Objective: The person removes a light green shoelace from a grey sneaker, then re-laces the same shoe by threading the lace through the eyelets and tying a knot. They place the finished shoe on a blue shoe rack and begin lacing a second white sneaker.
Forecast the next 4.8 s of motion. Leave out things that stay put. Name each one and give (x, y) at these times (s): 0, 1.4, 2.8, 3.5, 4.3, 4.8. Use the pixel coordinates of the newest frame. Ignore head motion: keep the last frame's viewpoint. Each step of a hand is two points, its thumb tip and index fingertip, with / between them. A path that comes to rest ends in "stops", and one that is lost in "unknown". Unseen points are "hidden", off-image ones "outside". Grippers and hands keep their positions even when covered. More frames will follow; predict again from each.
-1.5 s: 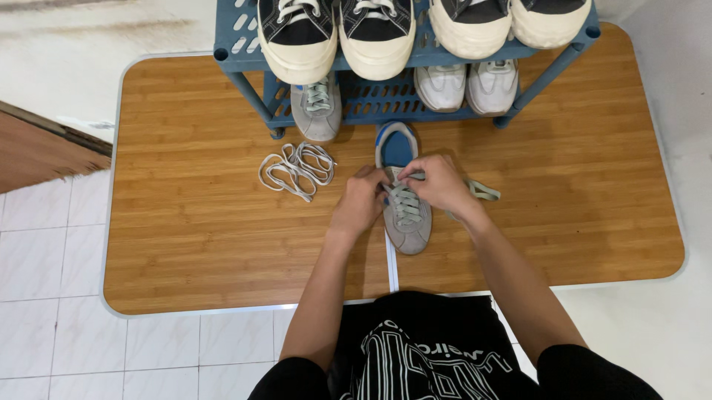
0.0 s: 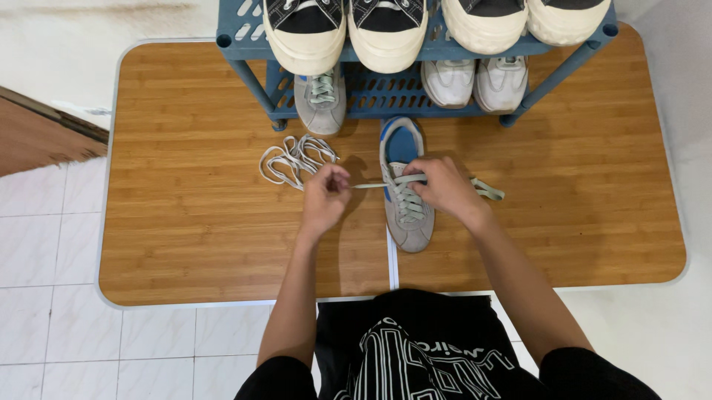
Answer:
left hand: (345, 189)/(347, 178) (362, 182)/(357, 183) (345, 187)/(338, 190) (394, 186)/(384, 185) (367, 183)/(362, 187) (379, 178)/(376, 182)
right hand: (409, 186)/(405, 173) (413, 188)/(410, 174) (414, 186)/(411, 174) (411, 189)/(411, 174) (405, 191)/(408, 173) (375, 190)/(374, 170)

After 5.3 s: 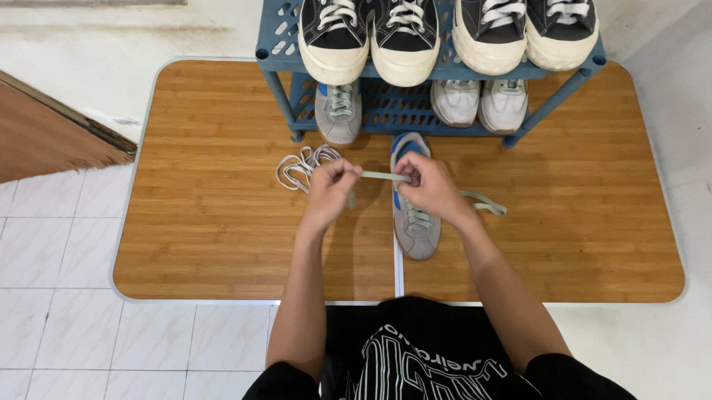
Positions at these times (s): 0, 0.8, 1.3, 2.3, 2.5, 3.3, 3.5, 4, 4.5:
light green shoelace: (398, 184) (393, 178) (403, 189) (389, 184) (390, 182) (419, 196) stops
left hand: (358, 169)/(356, 182) (337, 167)/(339, 180) (345, 167)/(340, 184) (353, 160)/(366, 166) (366, 161)/(367, 148) (414, 185)/(411, 180) (415, 188)/(413, 181) (421, 187)/(419, 182) (422, 186)/(419, 181)
right hand: (396, 185)/(397, 175) (385, 159)/(385, 157) (351, 191)/(349, 167) (378, 178)/(378, 176) (380, 183)/(381, 182) (419, 187)/(430, 175) (424, 188)/(430, 176) (429, 189)/(431, 175) (434, 184)/(432, 177)

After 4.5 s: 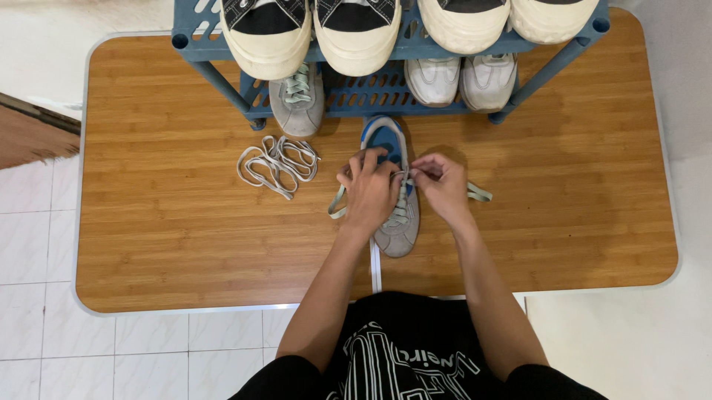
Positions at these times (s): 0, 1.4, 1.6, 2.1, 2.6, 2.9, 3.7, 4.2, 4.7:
right hand: (414, 174)/(411, 165) (418, 171)/(423, 175) (439, 167)/(441, 171) (467, 163)/(464, 161) (414, 170)/(420, 177) (446, 173)/(451, 173) (411, 172)/(415, 174) (436, 178)/(441, 181) (414, 174)/(420, 179)

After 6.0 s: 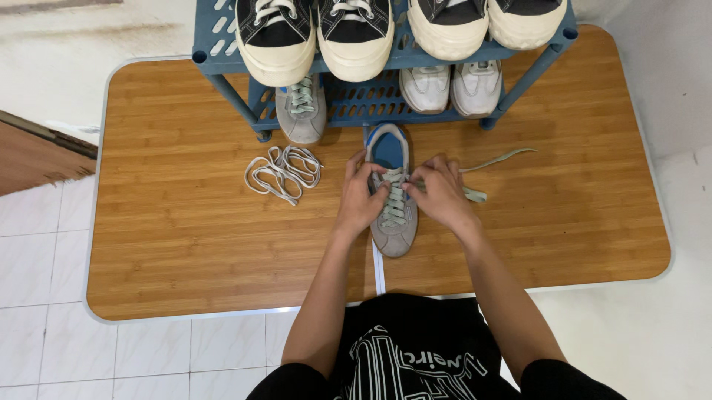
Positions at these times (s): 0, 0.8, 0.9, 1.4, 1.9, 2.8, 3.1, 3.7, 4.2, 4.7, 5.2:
light green shoelace: (398, 191) (447, 177) (456, 176) (476, 174) (478, 170) (403, 184) (394, 186) stops
left hand: (387, 185)/(381, 172) (460, 169)/(458, 168) (461, 168)/(458, 169) (467, 173)/(467, 155) (467, 170)/(467, 170) (370, 175)/(380, 160) (371, 185)/(378, 167) (374, 185)/(374, 173) (376, 184)/(376, 171) (361, 182)/(369, 168) (307, 181)/(310, 171)
right hand: (403, 188)/(413, 183) (463, 158)/(458, 174) (474, 157)/(476, 178) (519, 159)/(512, 174) (512, 160)/(506, 175) (405, 167)/(403, 164) (395, 172)/(388, 165) (386, 176)/(385, 170) (384, 177)/(384, 173) (391, 182)/(388, 171) (392, 180)/(391, 169)

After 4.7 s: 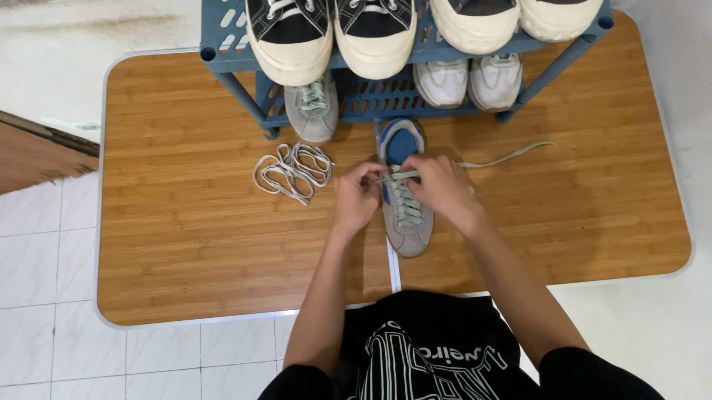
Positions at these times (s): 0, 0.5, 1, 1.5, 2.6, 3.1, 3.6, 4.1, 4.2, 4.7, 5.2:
left hand: (376, 183)/(385, 168) (320, 182)/(323, 172) (390, 177)/(382, 179) (329, 179)/(324, 181) (357, 179)/(351, 182) (339, 184)/(335, 178) (386, 180)/(381, 179) (358, 182)/(350, 185) (354, 181)/(347, 186) (366, 148)/(366, 165) (396, 96)/(410, 101)
right hand: (408, 184)/(404, 172) (409, 181)/(408, 170) (408, 182)/(407, 169) (412, 182)/(410, 171) (412, 182)/(410, 170) (412, 182)/(410, 170) (411, 183)/(410, 172) (409, 188)/(411, 172) (421, 178)/(419, 161) (447, 155)/(450, 172) (425, 96)/(426, 109)

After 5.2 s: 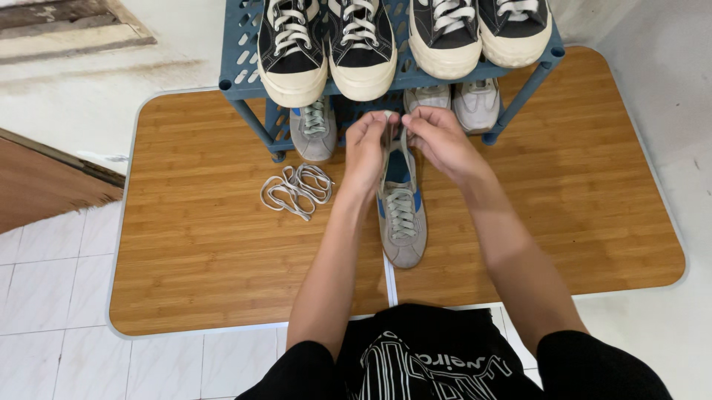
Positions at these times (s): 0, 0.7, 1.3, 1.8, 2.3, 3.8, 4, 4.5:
grey sneaker with blue lining: (400, 204) (400, 204) (400, 204) (402, 205) (399, 203) (382, 140) (381, 133) (369, 130)
light green shoelace: (399, 189) (402, 194) (398, 193) (402, 196) (370, 109) stops
left hand: (382, 116)/(395, 120) (395, 160)/(396, 156) (371, 175)/(372, 170) (396, 167)/(400, 158) (380, 177)/(381, 154) (379, 146)/(356, 123) (392, 169)/(359, 133) (380, 173)/(346, 137)
right hand: (407, 116)/(408, 127) (409, 164)/(405, 158) (414, 181)/(409, 173) (405, 177)/(404, 172) (420, 173)/(416, 165) (384, 136)/(405, 107) (385, 129)/(402, 104) (377, 155)/(392, 127)

